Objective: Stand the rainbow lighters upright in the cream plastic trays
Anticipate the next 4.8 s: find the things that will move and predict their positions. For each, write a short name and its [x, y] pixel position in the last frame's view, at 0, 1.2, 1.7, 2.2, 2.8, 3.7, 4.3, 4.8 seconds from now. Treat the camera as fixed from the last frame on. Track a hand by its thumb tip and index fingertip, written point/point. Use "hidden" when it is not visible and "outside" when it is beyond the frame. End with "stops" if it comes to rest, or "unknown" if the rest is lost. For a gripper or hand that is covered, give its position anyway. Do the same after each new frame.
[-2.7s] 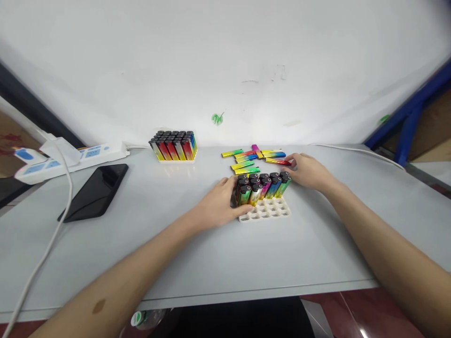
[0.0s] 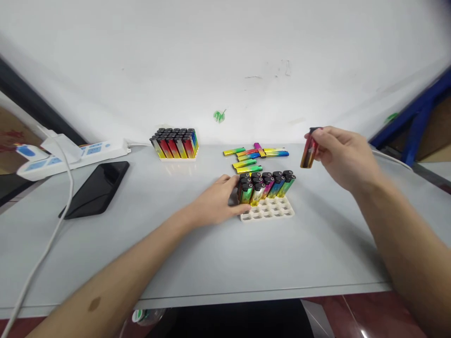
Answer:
red and gold lighter: [309, 148] [269, 191] stops
blue and gold lighter: [278, 154] [278, 154] [276, 153] [284, 157] [298, 158] [297, 160] [299, 158] [311, 160]
right hand: [310, 133]/[308, 144] [275, 178]/[277, 177] [287, 163]/[282, 153] [290, 161]/[296, 160] [295, 143]/[289, 152] [293, 147]/[295, 165] [301, 142]/[288, 157] [311, 142]/[313, 153]

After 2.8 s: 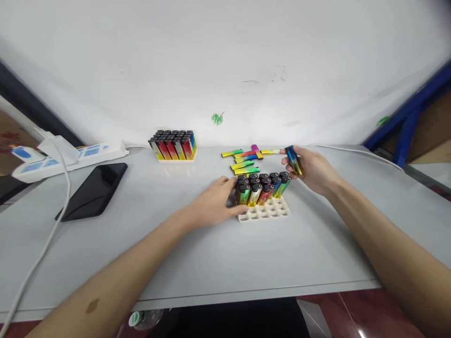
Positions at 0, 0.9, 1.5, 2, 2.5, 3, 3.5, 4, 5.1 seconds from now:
blue and gold lighter: [294, 161] [293, 162] [295, 160] [306, 162] [278, 190] stops
silver and gold lighter: [271, 152] [271, 152] [271, 152] [271, 152] [271, 152] [271, 152] [278, 156] [286, 160] [293, 161]
right hand: [292, 145]/[286, 154] [289, 149]/[291, 167] [297, 145]/[284, 159] [306, 145]/[308, 156] [279, 186]/[279, 181] [284, 161]/[280, 155] [283, 165]/[280, 154] [290, 168]/[292, 163] [289, 147]/[289, 167]

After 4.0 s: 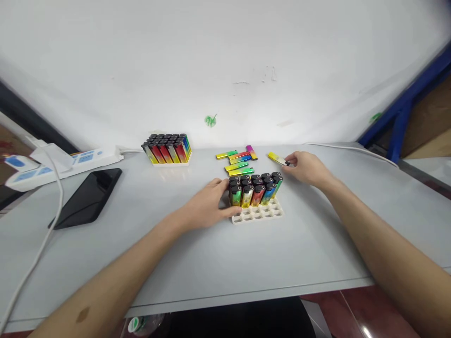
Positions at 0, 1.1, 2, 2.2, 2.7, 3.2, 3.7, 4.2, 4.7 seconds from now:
silver and gold lighter: [278, 160] [284, 161] [284, 163] [286, 164] [292, 179] [280, 188] [277, 192] stops
purple and gold lighter: [251, 151] [251, 151] [251, 151] [251, 151] [251, 151] [251, 151] [251, 151] [257, 158] [266, 163]
right hand: [283, 167]/[285, 162] [280, 147]/[281, 167] [279, 154]/[284, 170] [283, 147]/[275, 164] [289, 169]/[289, 166] [279, 189]/[284, 181] [279, 154]/[283, 163] [260, 169]/[253, 159] [268, 165]/[271, 164]

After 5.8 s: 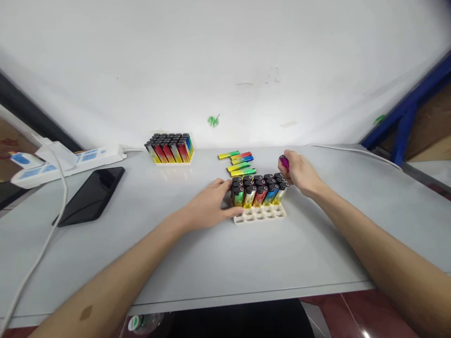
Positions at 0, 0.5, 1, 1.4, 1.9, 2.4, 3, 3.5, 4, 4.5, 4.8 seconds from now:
purple and gold lighter: [285, 163] [280, 165] [293, 158] [309, 153] [245, 203] [240, 204] [230, 207] stops
green and gold lighter: [243, 172] [243, 172] [243, 172] [243, 172] [243, 172] [243, 172] [243, 172] [243, 172] [249, 171] [266, 164] [287, 160]
cream plastic tray: [259, 212] [259, 212] [259, 212] [259, 212] [259, 212] [259, 212] [259, 212] [249, 222] [252, 221] stops
left hand: [244, 209]/[233, 197] [244, 208]/[232, 198] [244, 209]/[233, 197] [242, 210]/[231, 199] [239, 218]/[234, 202] [246, 220]/[236, 201] [243, 217]/[235, 195] [233, 223]/[226, 204] [241, 226]/[234, 199] [245, 229]/[241, 185] [245, 228]/[241, 185]
right hand: [283, 152]/[288, 172] [278, 151]/[284, 174] [293, 137]/[285, 156] [312, 137]/[308, 141] [244, 206]/[248, 198] [242, 203]/[240, 200] [278, 156]/[273, 158] [255, 176]/[251, 171] [258, 175]/[262, 175] [270, 156]/[272, 160] [286, 142]/[280, 151]

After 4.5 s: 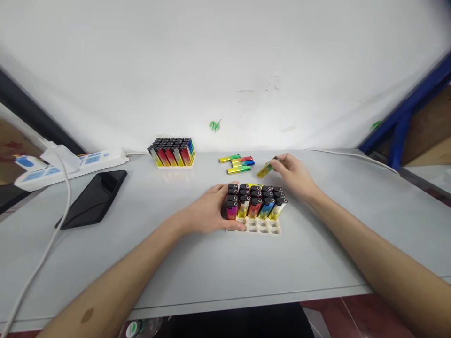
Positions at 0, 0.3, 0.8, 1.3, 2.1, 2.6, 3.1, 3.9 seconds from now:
green and gold lighter: [267, 168] [288, 165] [285, 166] [287, 169] [288, 169] [304, 170] [250, 208] [245, 209]
right hand: [271, 160]/[273, 164] [287, 147]/[281, 156] [279, 150]/[279, 161] [282, 157]/[284, 171] [287, 151]/[279, 168] [308, 148]/[300, 156] [253, 208]/[261, 199] [247, 207]/[255, 200]

